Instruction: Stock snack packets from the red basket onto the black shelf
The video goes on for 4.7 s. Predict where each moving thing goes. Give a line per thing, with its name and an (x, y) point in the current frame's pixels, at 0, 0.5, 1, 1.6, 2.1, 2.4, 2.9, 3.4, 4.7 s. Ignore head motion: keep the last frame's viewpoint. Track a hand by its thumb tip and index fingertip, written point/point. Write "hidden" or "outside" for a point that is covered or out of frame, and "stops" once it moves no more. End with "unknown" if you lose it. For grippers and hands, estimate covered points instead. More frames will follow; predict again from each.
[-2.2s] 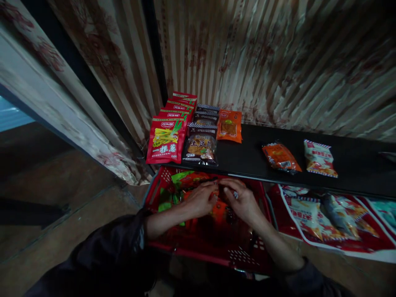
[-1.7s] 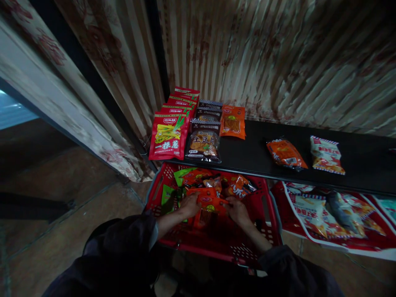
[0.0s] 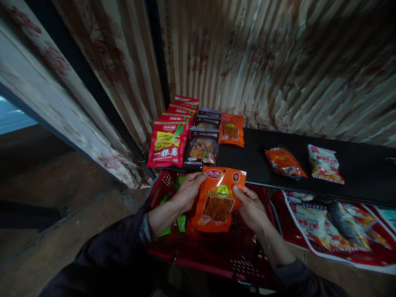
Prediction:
orange snack stick packet: (218, 199) (216, 197) (224, 191) (235, 184) (230, 172) (226, 165) (228, 167) (228, 169) (222, 201)
left hand: (212, 174)/(211, 179) (205, 169)/(204, 172) (210, 180)/(211, 180) (223, 202)/(225, 192) (216, 191)/(220, 179) (214, 186)/(218, 173) (215, 188)/(218, 176) (219, 191)/(203, 160) (214, 183)/(220, 189)
right hand: (233, 187)/(230, 185) (232, 190)/(231, 190) (240, 183)/(237, 183) (249, 179)/(249, 179) (244, 184)/(243, 179) (235, 190)/(233, 177) (239, 186)/(238, 179) (241, 192)/(236, 184) (247, 181)/(243, 177)

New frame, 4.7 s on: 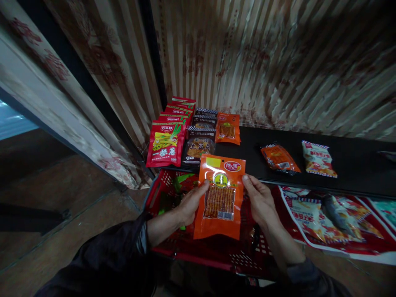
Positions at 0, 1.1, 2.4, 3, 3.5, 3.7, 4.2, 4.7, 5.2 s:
orange snack stick packet: (220, 197) (212, 178) (211, 177) (216, 170) (231, 167) (229, 169) (227, 178) (241, 162) (242, 131)
left hand: (211, 180)/(217, 186) (197, 164)/(203, 167) (205, 170)/(217, 172) (207, 178)/(220, 168) (216, 185)/(214, 170) (219, 189)/(217, 176) (216, 196)/(218, 187) (228, 177)/(223, 159) (227, 149)/(232, 140)
right hand: (243, 177)/(239, 174) (231, 188)/(225, 182) (224, 196)/(222, 179) (221, 202)/(224, 177) (244, 184)/(239, 171) (240, 182)/(236, 172) (236, 192)/(232, 186) (250, 177)/(244, 174) (245, 142)/(245, 148)

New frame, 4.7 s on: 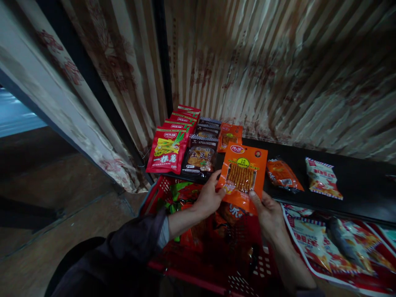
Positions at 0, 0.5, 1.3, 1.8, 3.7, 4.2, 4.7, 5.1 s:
orange snack stick packet: (242, 176) (244, 144) (232, 145) (230, 146) stops
left hand: (228, 190)/(224, 171) (228, 161)/(234, 152) (232, 166)/(231, 158) (235, 162)/(231, 152) (211, 157)/(208, 144) stops
right hand: (250, 192)/(245, 188) (247, 155)/(247, 161) (236, 151)/(236, 154) (235, 155)/(237, 154) unknown

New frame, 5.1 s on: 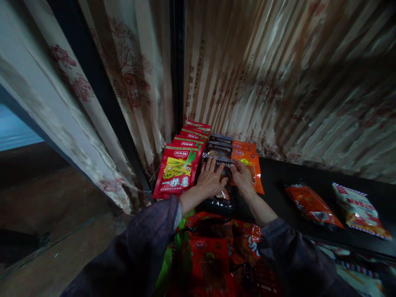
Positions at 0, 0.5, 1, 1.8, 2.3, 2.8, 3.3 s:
dark snack packet with checkered edge: (216, 181) (216, 182) (213, 180) (205, 175) stops
left hand: (225, 179)/(222, 164) (221, 177)/(221, 164) (221, 176)/(220, 163) (174, 153)/(167, 140) (173, 153)/(170, 140) (172, 152)/(169, 144) (171, 151)/(172, 147)
right hand: (231, 164)/(232, 159) (228, 169)/(229, 163) (228, 167)/(228, 160) (192, 158)/(193, 153) unknown

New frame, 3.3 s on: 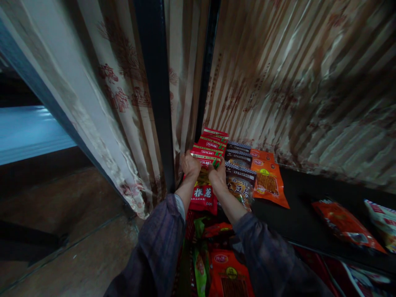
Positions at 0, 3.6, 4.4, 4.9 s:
left hand: (192, 158)/(192, 154) (215, 156)/(210, 149) stops
right hand: (210, 165)/(218, 155) (210, 127)/(213, 124) (211, 134)/(210, 135) (211, 136)/(212, 132)

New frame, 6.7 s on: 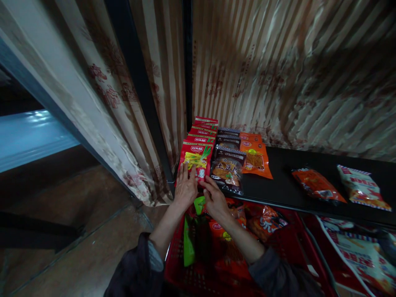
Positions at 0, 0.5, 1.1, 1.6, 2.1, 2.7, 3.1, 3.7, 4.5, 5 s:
left hand: (194, 179)/(194, 166) (194, 193)/(199, 177) (195, 188)/(200, 175) (200, 185)/(199, 172) (201, 183)/(198, 169) (202, 182)/(199, 167) (216, 185)/(218, 172) (227, 178)/(224, 165) stops
right hand: (205, 191)/(198, 183) (206, 199)/(199, 184) (205, 199)/(198, 182) (213, 196)/(205, 180) (227, 184)/(228, 171) (231, 185)/(229, 171) (232, 178)/(237, 165) (236, 173)/(236, 165) (237, 155)/(243, 147) (238, 152)/(238, 150)

